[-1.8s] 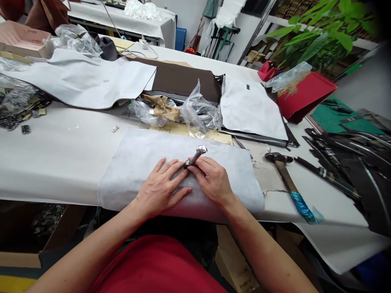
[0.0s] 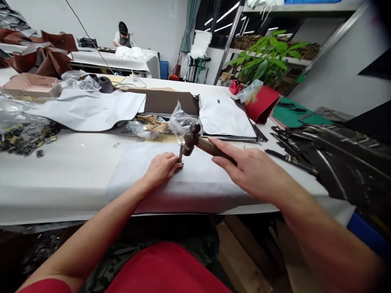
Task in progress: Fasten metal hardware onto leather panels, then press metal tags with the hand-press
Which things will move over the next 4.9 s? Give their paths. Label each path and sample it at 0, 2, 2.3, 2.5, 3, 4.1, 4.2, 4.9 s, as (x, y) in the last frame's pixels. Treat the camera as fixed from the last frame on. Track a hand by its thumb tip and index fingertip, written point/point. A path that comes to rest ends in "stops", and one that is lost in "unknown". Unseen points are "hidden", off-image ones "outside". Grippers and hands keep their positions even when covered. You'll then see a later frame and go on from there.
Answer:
hammer with blue-taped handle: (214, 150) hidden hidden hidden (259, 168) stops
brown leather panel with white backing: (92, 109) (92, 109) (103, 103) (99, 103) (141, 149) (189, 185) (184, 182) (179, 172)
left hand: (182, 167)/(178, 169) (192, 127)/(198, 123) (123, 122)/(127, 114) (106, 117)/(113, 116) (171, 185)/(177, 180) (174, 143)/(173, 145) (172, 146)/(172, 144) (188, 188)/(186, 163)
right hand: (211, 161)/(209, 141) (233, 141)/(226, 132) unknown

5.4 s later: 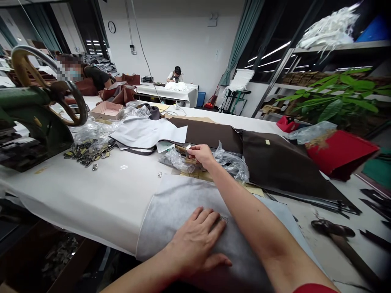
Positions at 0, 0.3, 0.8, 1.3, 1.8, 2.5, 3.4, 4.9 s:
small silver backing plate: (189, 147) (195, 152) (219, 217) (220, 217) (220, 219) (224, 220) (224, 220) hidden
small dark metal cap: hidden hidden hidden hidden hidden hidden (231, 161) (225, 223)
left hand: (237, 270)/(227, 225) (234, 265)/(225, 225) (230, 261)/(224, 225) stops
right hand: (186, 150)/(187, 151) (194, 154)/(194, 156) (229, 224)/(219, 219) (228, 221)/(221, 219) (229, 223)/(221, 221) (238, 187)/(229, 182) (230, 160)/(230, 162) (226, 211)/(218, 204)

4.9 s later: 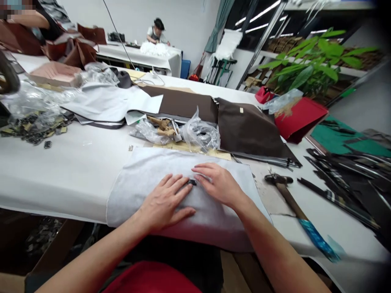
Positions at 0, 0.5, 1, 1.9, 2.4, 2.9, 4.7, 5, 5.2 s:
hammer with blue-taped handle: (296, 210) (296, 210) (296, 210) (300, 206) (283, 200) (250, 187) (290, 198) stops
steel setting punch: hidden (186, 119) (201, 172) (196, 166) (195, 167) (195, 162) hidden hidden (175, 135)
brown leather panel with white backing: (186, 195) (186, 195) (186, 195) (186, 195) (186, 195) (186, 195) (253, 128) stops
small dark metal cap: (192, 182) (244, 106) stops
left hand: (193, 210)/(192, 185) (193, 209)/(192, 185) (192, 209)/(195, 184) (196, 181)/(191, 184) (196, 182)/(189, 185) (195, 182)/(189, 183) (239, 107)/(233, 104) (198, 112)/(202, 104) (135, 109)/(140, 101)
right hand: (194, 172)/(188, 168) (185, 130)/(183, 132) (193, 181)/(188, 177) (289, 197)/(293, 196) unknown

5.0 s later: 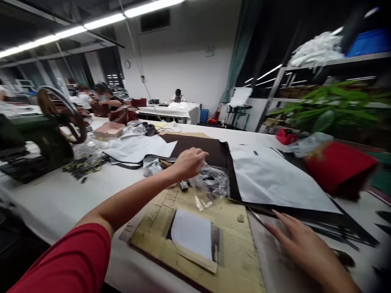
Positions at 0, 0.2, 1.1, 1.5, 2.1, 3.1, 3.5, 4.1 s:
white-backed leather panel with folded corner: (137, 147) (138, 146) (174, 216) (177, 269) (172, 252) stops
small silver backing plate: hidden hidden hidden hidden hidden (169, 166) (172, 164) (186, 235)
left hand: (201, 160)/(205, 152) (150, 155)/(155, 149) (119, 256)/(146, 241) outside/(190, 246) outside/(194, 243) outside/(187, 241) outside/(187, 243) (187, 288)/(187, 246)
right hand: (267, 221)/(270, 210) (261, 220)/(261, 213) outside/(206, 255) outside (164, 170)/(162, 168) (170, 165)/(169, 167) (171, 163)/(170, 165) (191, 229)/(187, 231)

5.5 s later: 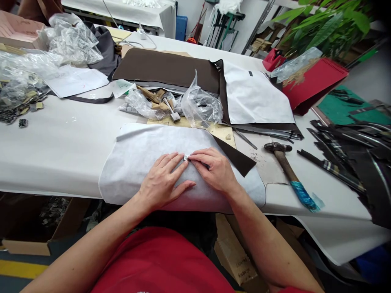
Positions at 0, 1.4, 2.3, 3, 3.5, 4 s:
small dark metal cap: hidden hidden (210, 101) (190, 158) (188, 158) (186, 158)
right hand: (194, 160)/(186, 159) (198, 109)/(201, 110) (209, 103)/(211, 100) (191, 160)/(188, 155) (193, 162)/(186, 157) (195, 164)/(185, 159)

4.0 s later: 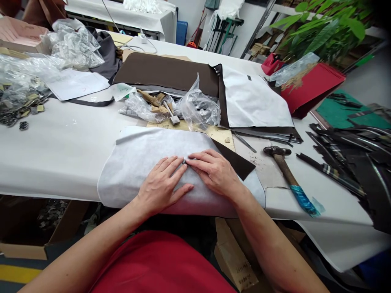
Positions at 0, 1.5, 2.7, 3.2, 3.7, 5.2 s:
hammer with blue-taped handle: (290, 177) (290, 177) (293, 177) (281, 172) (253, 159) (337, 201)
steel setting punch: (171, 114) (195, 151) (192, 147) (191, 148) (192, 144) hidden
white-backed leather panel with folded corner: (180, 171) (180, 171) (180, 171) (180, 171) (180, 171) (211, 150)
small dark metal cap: (185, 161) hidden hidden hidden hidden (227, 117)
left hand: (190, 185)/(189, 165) (189, 185)/(189, 165) (191, 162)/(186, 165) (191, 162)/(185, 166) (190, 163)/(185, 165) (280, 58)/(280, 72)
right hand: (193, 167)/(183, 162) (190, 160)/(186, 157) (287, 172)/(289, 165) unknown

